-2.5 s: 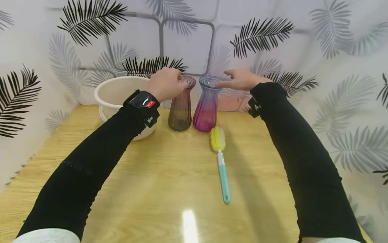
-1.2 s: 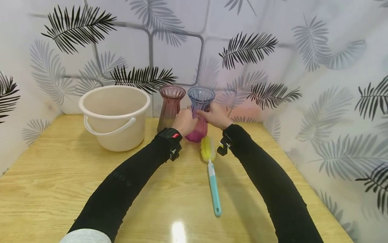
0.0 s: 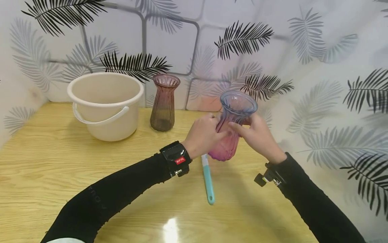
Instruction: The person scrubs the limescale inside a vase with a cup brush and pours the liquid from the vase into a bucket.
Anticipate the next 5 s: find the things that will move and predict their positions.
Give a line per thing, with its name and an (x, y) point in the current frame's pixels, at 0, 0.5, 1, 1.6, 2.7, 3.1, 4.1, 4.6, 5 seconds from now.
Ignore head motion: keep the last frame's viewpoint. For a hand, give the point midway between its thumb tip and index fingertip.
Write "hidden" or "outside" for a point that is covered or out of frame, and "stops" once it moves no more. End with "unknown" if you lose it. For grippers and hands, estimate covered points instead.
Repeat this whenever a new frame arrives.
blue and pink glass vase: (229, 128) (231, 139) (215, 138) (204, 137) (199, 137) (195, 138) stops
cup brush with teal handle and yellow sponge head: (206, 164) (206, 164) (206, 164) (191, 165) (197, 98) (182, 51) (214, 96) (212, 121) (212, 128)
left hand: (224, 128) (228, 134) (209, 135) (190, 172) (175, 93) (178, 36) (204, 81) (205, 103) (207, 104)
right hand: (230, 115) (231, 127) (216, 128) (204, 130) (199, 131) (196, 130) (196, 132) (195, 132) (194, 128)

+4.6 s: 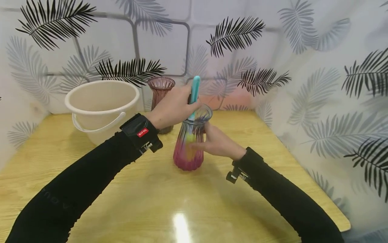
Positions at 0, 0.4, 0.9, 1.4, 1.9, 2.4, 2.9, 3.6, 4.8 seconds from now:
cup brush with teal handle and yellow sponge head: (192, 118) (191, 126) (196, 127) (191, 128) (194, 126) (192, 128) (196, 126) stops

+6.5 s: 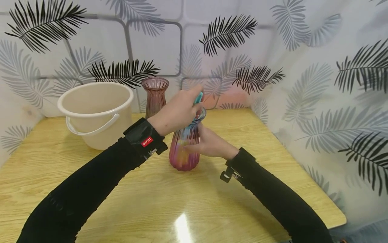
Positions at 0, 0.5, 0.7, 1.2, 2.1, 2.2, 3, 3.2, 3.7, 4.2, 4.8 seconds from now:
left hand: (202, 104) (198, 100) (198, 98) (195, 100) (199, 101) stops

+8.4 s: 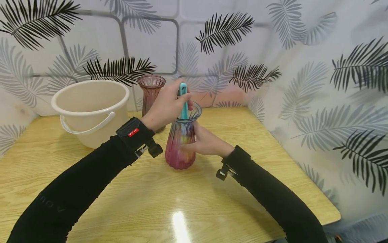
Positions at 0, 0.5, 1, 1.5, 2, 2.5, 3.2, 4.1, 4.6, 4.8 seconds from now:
left hand: (191, 97) (195, 102) (196, 101) (197, 102) (193, 101) (195, 102) (197, 104) (194, 100) stops

